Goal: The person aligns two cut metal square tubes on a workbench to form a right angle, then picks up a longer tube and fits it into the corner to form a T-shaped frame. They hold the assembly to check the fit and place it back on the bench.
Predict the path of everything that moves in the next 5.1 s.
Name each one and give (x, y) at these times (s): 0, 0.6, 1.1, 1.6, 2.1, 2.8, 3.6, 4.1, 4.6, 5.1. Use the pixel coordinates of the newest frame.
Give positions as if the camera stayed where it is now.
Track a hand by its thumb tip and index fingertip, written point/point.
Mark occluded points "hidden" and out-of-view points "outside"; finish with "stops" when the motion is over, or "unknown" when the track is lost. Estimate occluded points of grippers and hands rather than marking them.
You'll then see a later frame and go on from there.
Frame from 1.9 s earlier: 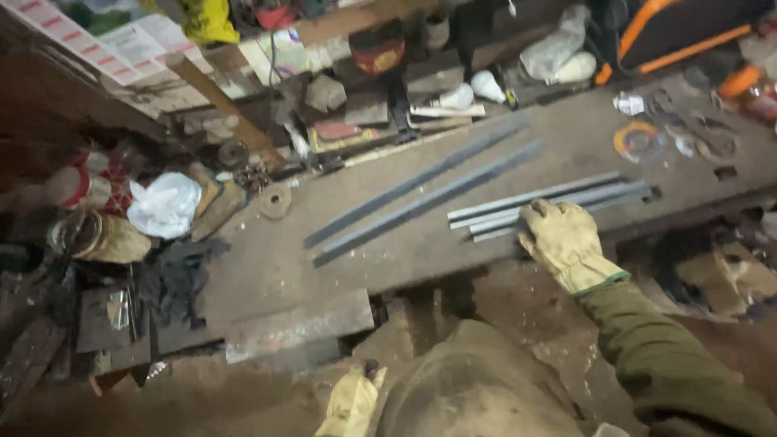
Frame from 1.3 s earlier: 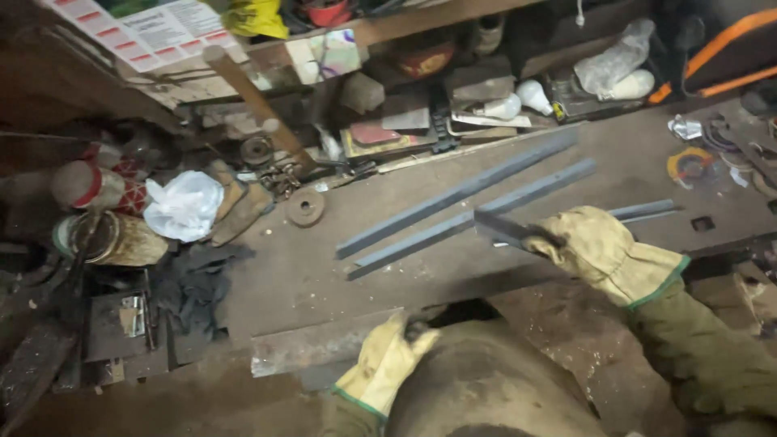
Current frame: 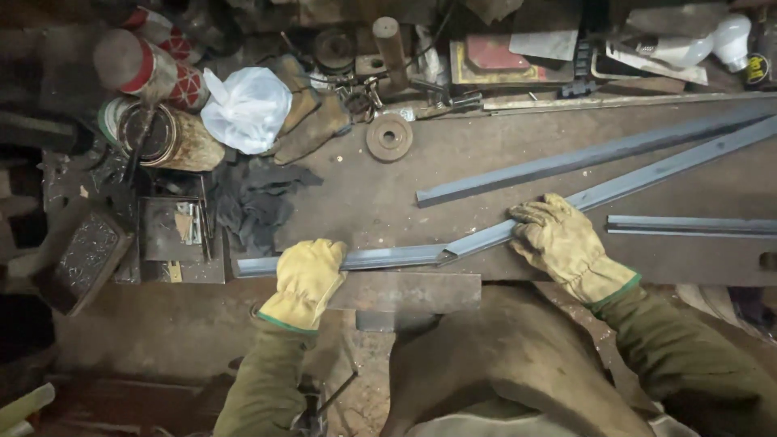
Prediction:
short grey metal bar: (345, 260) (348, 276) (362, 273) (367, 287) (367, 289) (346, 252) (349, 240) stops
long grey metal bar with pointed end: (625, 185) (619, 189) (616, 191) (615, 194) (618, 195) (613, 205) (605, 203) (598, 203) (594, 203) (590, 207)
left hand: (343, 275)/(340, 257) (342, 293)/(330, 290) (360, 284)/(349, 277) (373, 299)/(352, 295) (358, 302)/(345, 295) (349, 257)/(346, 252) (350, 237)/(354, 236) (360, 230)/(361, 231) (360, 234)/(362, 233) (363, 239)/(365, 237)
right hand: (518, 246)/(522, 231) (517, 250)/(520, 235) (513, 251)/(516, 237) (515, 254)/(518, 238) (517, 254)/(520, 241) (514, 262)/(518, 249) stops

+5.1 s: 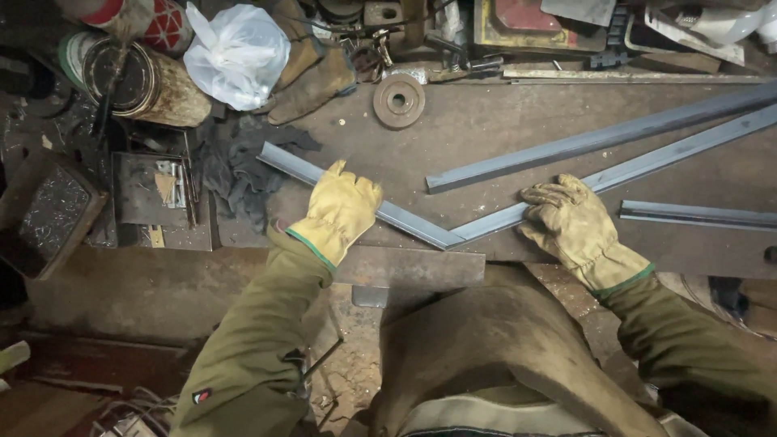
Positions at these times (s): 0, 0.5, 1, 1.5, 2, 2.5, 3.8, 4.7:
short grey metal bar: (361, 198) (343, 212) (324, 205) (331, 179) (340, 178) (340, 172) (346, 171) (345, 177)
left hand: (371, 199)/(372, 196) (353, 208)/(354, 206) (326, 202)/(327, 197) (341, 174)/(340, 176) (350, 174)/(351, 173) (351, 172)/(354, 169) (364, 175)/(366, 171) (364, 183)/(364, 177)
right hand: (528, 229)/(532, 214) (531, 215)/(531, 191) (527, 190)/(526, 170) (525, 193)/(528, 179) (525, 193)/(528, 180) (524, 195)/(527, 181) stops

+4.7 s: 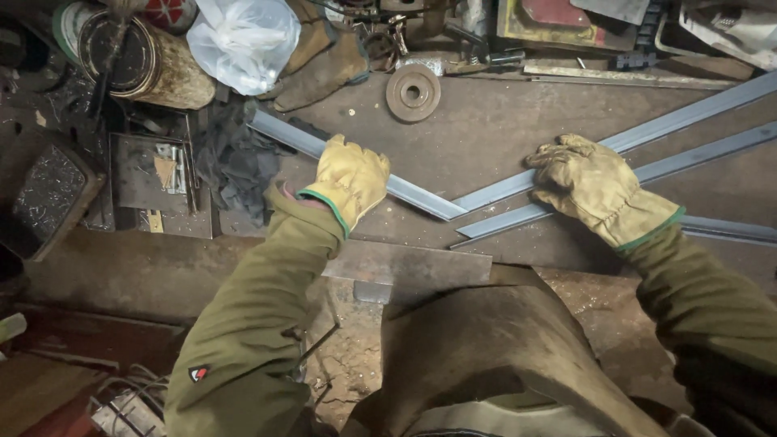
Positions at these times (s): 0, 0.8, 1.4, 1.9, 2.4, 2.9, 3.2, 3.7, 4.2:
right hand: (537, 198)/(540, 182) (536, 195)/(535, 177) (535, 194)/(528, 165) (536, 193)/(541, 181) (534, 193)/(531, 169) stops

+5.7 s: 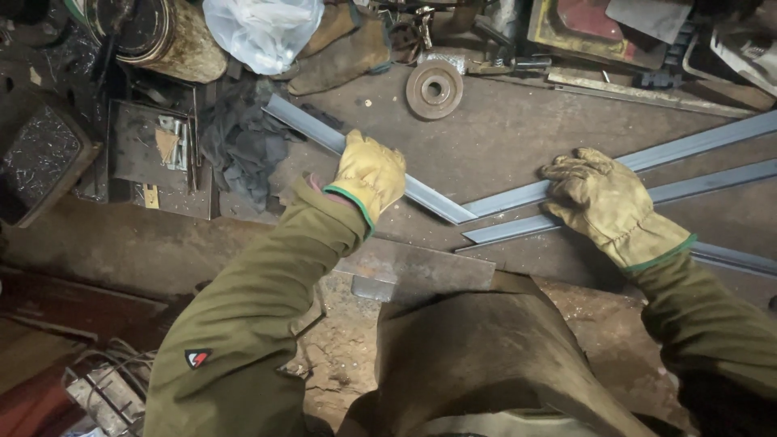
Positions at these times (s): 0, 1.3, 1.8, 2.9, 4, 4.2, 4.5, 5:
left hand: (390, 170)/(388, 165) (389, 176)/(383, 171) (391, 176)/(385, 179) (398, 173)/(390, 174) (396, 182)/(386, 186) (397, 181)/(386, 185) (395, 187)/(384, 188) (392, 188)/(385, 186)
right hand: (550, 206)/(546, 176) (552, 203)/(546, 179) (556, 204)/(555, 194) (556, 204)/(556, 190) (554, 210)/(558, 195) (551, 210)/(556, 196) (556, 213)/(562, 201) (550, 212)/(553, 201)

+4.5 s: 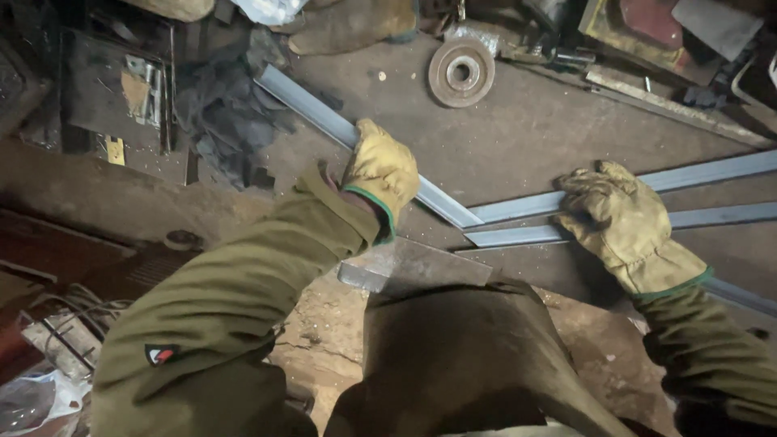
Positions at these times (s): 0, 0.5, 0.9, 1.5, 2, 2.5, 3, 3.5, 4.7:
short grey metal bar: (368, 149) (363, 145) (376, 132) (382, 126) (380, 131) (380, 135) (386, 136) (371, 197) (385, 198)
long grey metal bar with pointed end: (684, 220) (684, 220) (684, 220) (684, 220) (684, 220) (684, 220) (684, 220) (694, 233) (689, 225)
long grey metal bar: (669, 180) (659, 186) (669, 187) (673, 167) (683, 165) (679, 165) (688, 171) (682, 198) (682, 198)
left hand: (400, 171)/(387, 171) (397, 172)/(389, 169) (404, 159)/(398, 156) (408, 152)/(405, 152) (413, 154)/(409, 152) (413, 158)/(405, 154) (415, 155)/(407, 151) (397, 209)/(388, 206) (408, 212)/(402, 205)
right hand: (565, 220)/(573, 209) (560, 219)/(565, 208) (565, 211)/(571, 194) (574, 196)/(580, 172) (577, 194)/(577, 182) (578, 198)/(580, 178) (579, 204)/(581, 185) (575, 267)/(582, 243) (561, 258)/(568, 247)

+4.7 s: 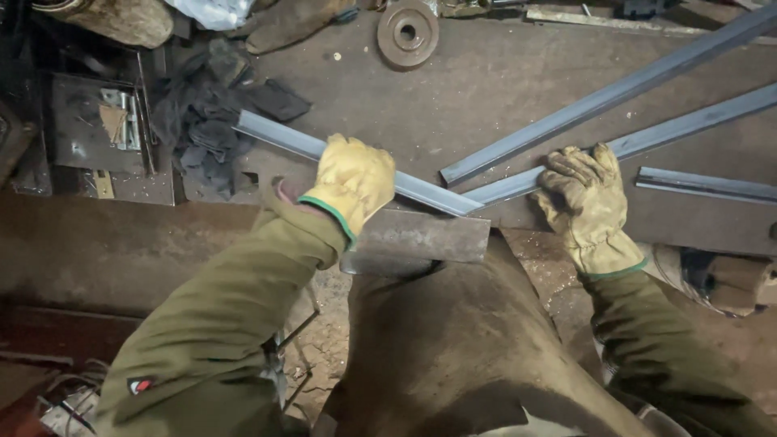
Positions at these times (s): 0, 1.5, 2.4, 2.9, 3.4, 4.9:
short grey metal bar: (357, 165) (353, 157) (352, 157) (353, 157) (342, 153) (338, 152)
long grey metal bar with pointed end: (656, 136) (657, 139) (658, 138) (657, 139) (655, 144) (635, 147)
long grey metal bar: (625, 89) (625, 89) (625, 89) (625, 89) (625, 89) (609, 113)
left hand: (381, 174)/(376, 170) (383, 176)/(376, 173) (380, 177)/(373, 173) (382, 177)/(374, 174) (367, 166)/(362, 164) (364, 164)/(358, 166)
right hand: (541, 196)/(545, 182) (545, 203)/(547, 186) (546, 196)/(547, 182) (544, 200)/(547, 184) (542, 206)/(544, 182) (542, 171)/(533, 152)

